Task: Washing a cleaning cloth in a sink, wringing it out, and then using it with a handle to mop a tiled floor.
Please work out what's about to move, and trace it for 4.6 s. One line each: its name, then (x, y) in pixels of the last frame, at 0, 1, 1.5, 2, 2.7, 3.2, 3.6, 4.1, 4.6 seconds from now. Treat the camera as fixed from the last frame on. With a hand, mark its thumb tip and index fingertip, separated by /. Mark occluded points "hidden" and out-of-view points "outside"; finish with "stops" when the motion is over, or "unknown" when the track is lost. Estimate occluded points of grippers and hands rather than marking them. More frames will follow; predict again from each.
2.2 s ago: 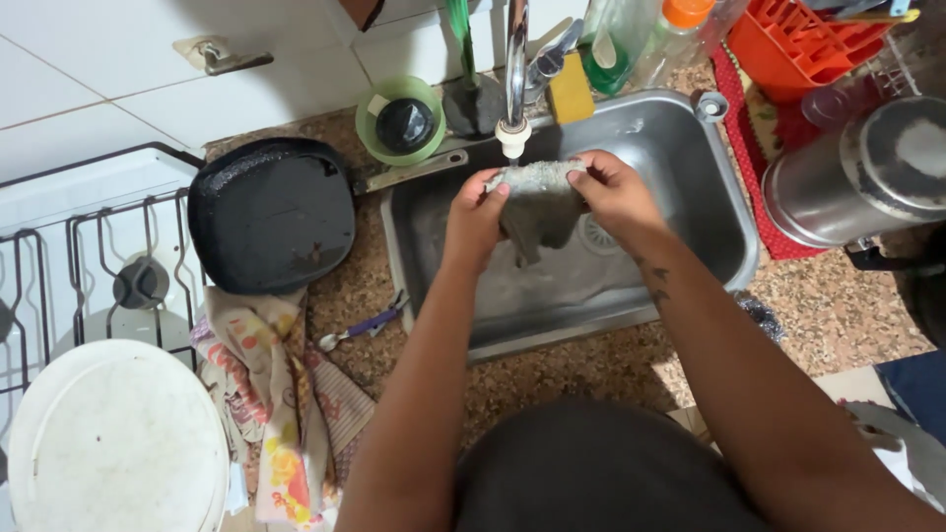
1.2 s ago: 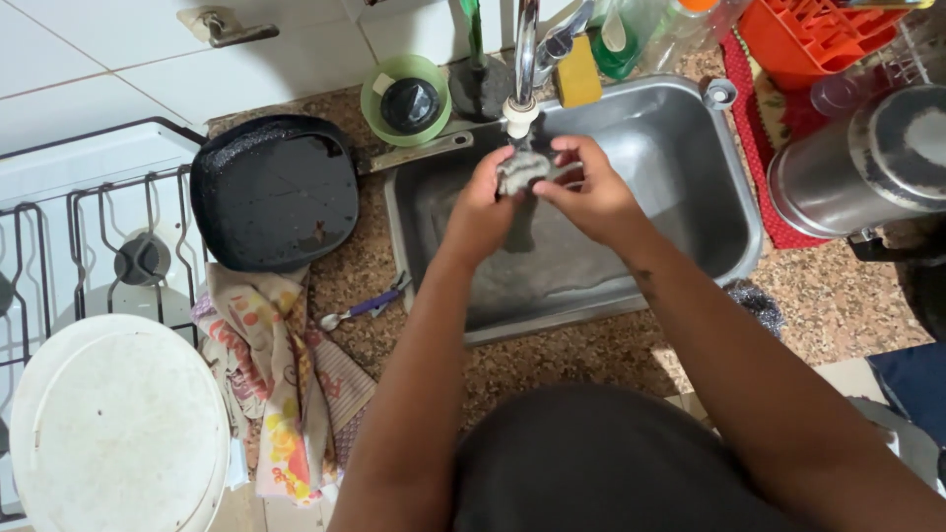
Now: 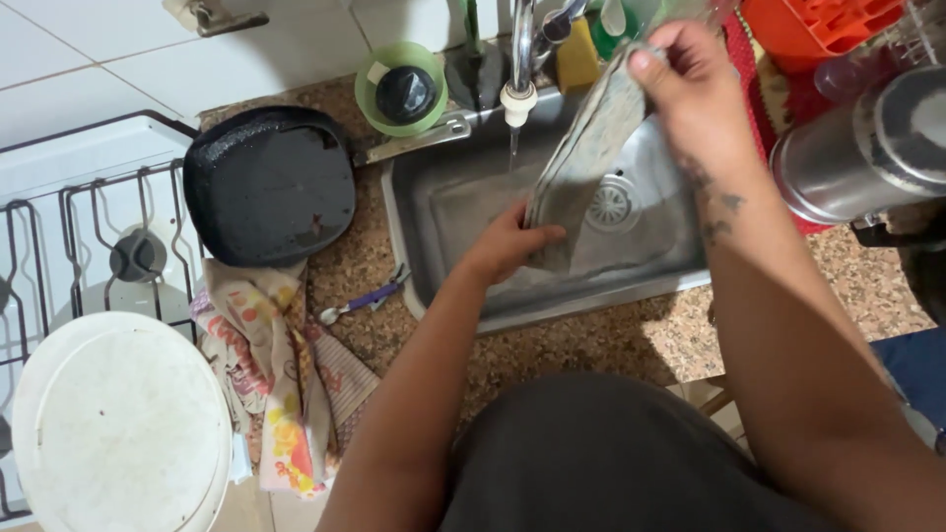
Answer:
grey cleaning cloth: (588, 151) (537, 212) (539, 242) (535, 245) (513, 221) (524, 203) (518, 207) (541, 223) (528, 201)
left hand: (562, 231)/(558, 203) (534, 209)/(554, 232) (555, 255)/(556, 254) (556, 255)/(544, 242) (508, 205)/(521, 226) (509, 195)/(521, 207) (481, 203)/(498, 216) (518, 191)/(510, 208) (493, 169)/(499, 167)
right hand: (631, 53)/(648, 57) (570, 216)/(543, 189) (551, 208)/(522, 201) (565, 227)/(563, 217) (553, 273)/(514, 238) (492, 199)/(516, 181) (496, 198)/(515, 177) (525, 192)/(531, 217) (529, 176)/(533, 172)

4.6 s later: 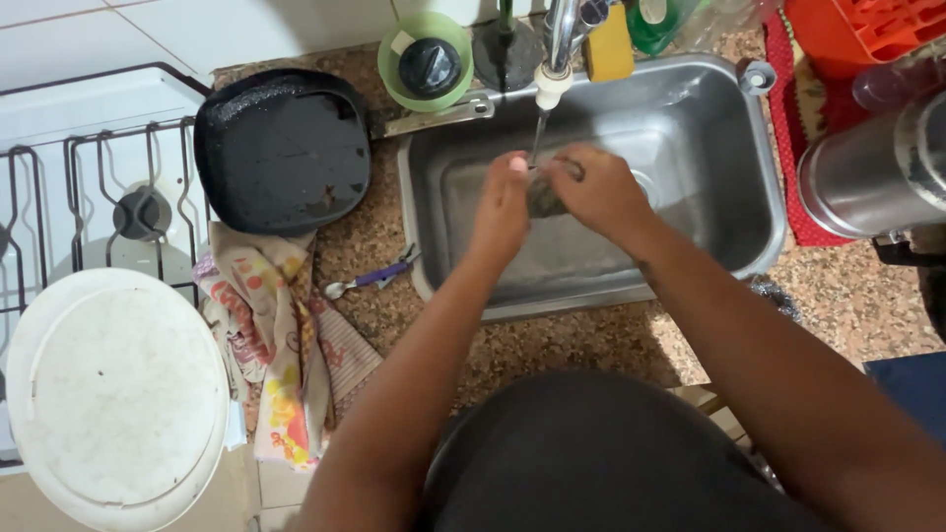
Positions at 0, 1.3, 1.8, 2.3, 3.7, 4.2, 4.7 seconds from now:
grey cleaning cloth: (547, 191) (540, 181) (521, 209) (497, 230) (595, 214) (504, 234) (478, 217)
chrome faucet handle: (594, 10) (594, 10) (594, 10) (594, 10) (594, 10) (594, 10) outside
left hand: (515, 155)/(519, 153) (501, 151)/(510, 166) (475, 177)/(477, 181) (447, 200)/(459, 203) (557, 192)/(551, 191) (509, 256)/(485, 219) (491, 221)/(453, 206)
right hand: (550, 165)/(554, 161) (556, 151)/(544, 167) (550, 163)/(526, 177) (508, 162)/(496, 166) (583, 210)/(600, 183) (595, 109)/(605, 90) (604, 43)/(612, 16)

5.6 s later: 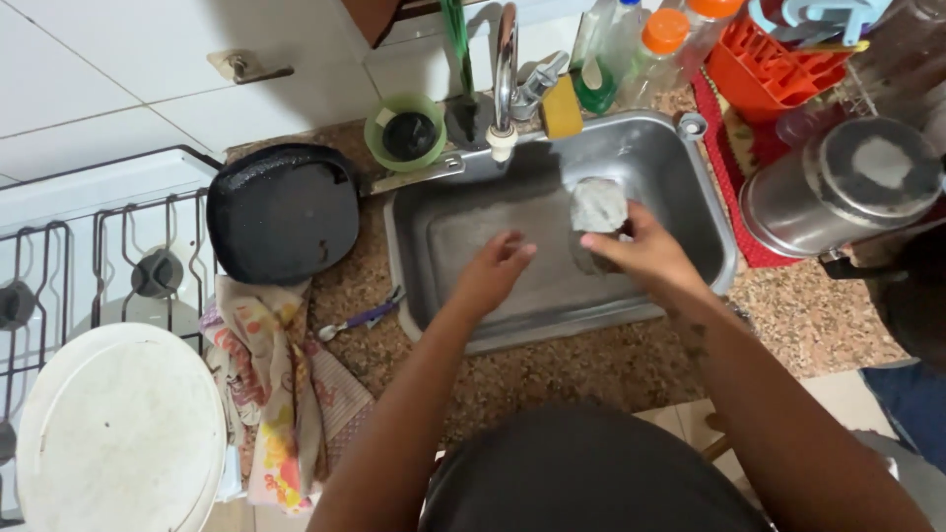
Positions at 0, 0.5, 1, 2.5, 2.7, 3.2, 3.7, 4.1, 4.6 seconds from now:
grey cleaning cloth: (597, 222) (453, 262) (605, 230) outside outside outside outside outside outside
left hand: (531, 253)/(515, 240) (478, 268)/(440, 250) (497, 300)/(490, 286) outside outside outside outside outside outside
right hand: (582, 241)/(597, 208) (604, 250)/(609, 243) (589, 247)/(595, 212) outside outside outside outside outside outside

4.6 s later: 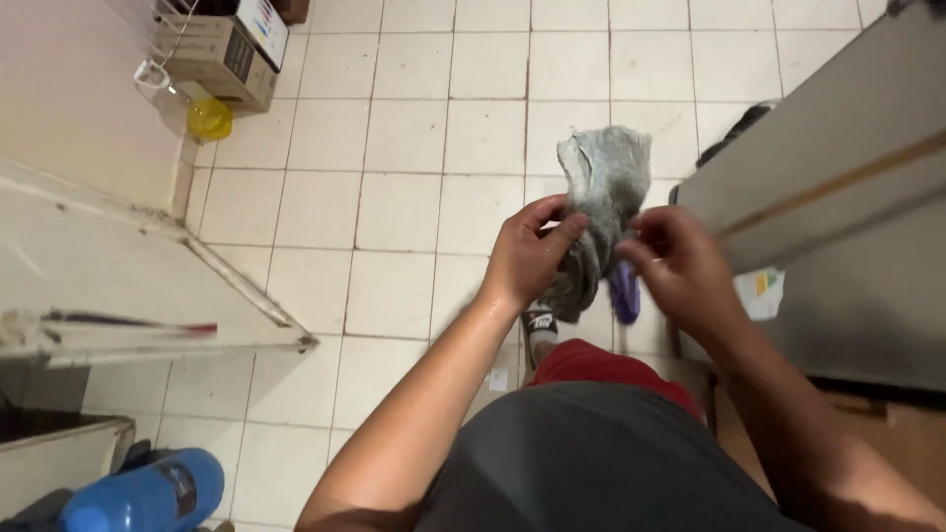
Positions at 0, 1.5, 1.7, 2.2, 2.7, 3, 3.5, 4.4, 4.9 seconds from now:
grey cleaning cloth: (599, 211) outside outside outside outside outside outside outside outside
left hand: (581, 223)/(574, 209) outside outside outside outside outside outside outside outside
right hand: (620, 251)/(639, 231) outside outside outside outside outside outside outside outside

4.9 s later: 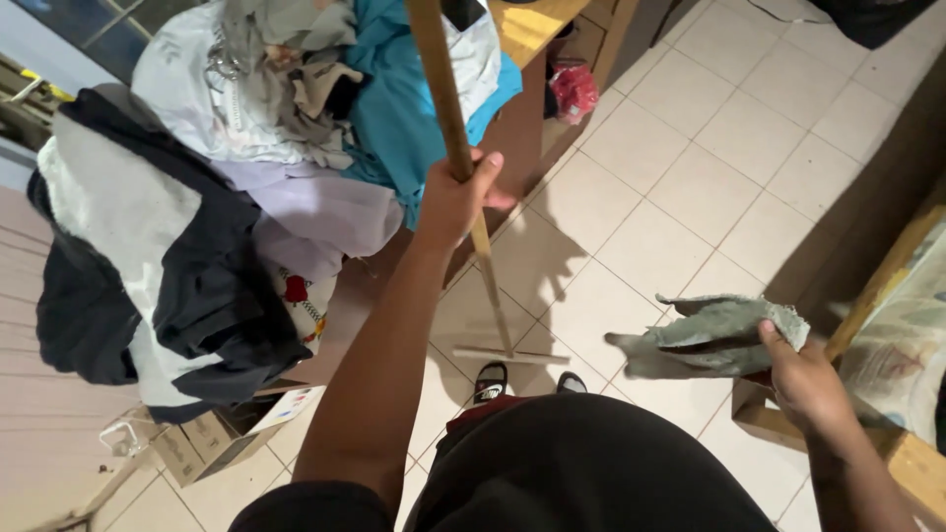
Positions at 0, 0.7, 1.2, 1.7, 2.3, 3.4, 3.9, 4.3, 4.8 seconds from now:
grey cleaning cloth: (712, 337) (731, 369) (732, 362) (724, 351) (674, 276) (673, 261) (663, 301) (670, 333) (617, 298)
floor squeegee with wooden handle: (467, 185) (428, 188) (452, 163) (455, 198) stops
left hand: (496, 157)/(488, 178) (432, 149)/(437, 167) (462, 146)/(451, 145) (577, 227)/(572, 223) (657, 214)/(677, 209) (507, 213)/(507, 223) (520, 313)/(522, 317) (579, 382)/(570, 400) (519, 409)/(528, 374)
right hand: (764, 321)/(757, 338) (797, 356)/(786, 359) (796, 353)/(786, 354) (757, 339)/(747, 345) (722, 338)/(745, 327) (892, 257)/(868, 246) (837, 280)/(807, 281) (807, 333)/(806, 334) (666, 218)/(671, 215)

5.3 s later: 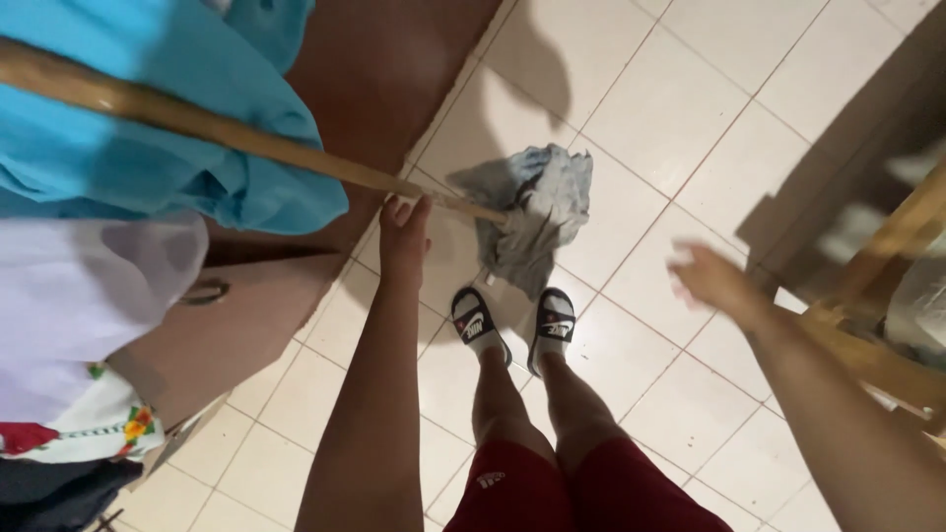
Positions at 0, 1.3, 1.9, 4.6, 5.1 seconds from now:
grey cleaning cloth: (532, 210) (733, 382) (598, 349) outside outside
floor squeegee with wooden handle: (296, 155) outside hidden outside outside
left hand: (428, 192)/(394, 203) (810, 184)/(745, 87) (562, 153)/(540, 120) unknown
right hand: (666, 265)/(673, 250) outside unknown

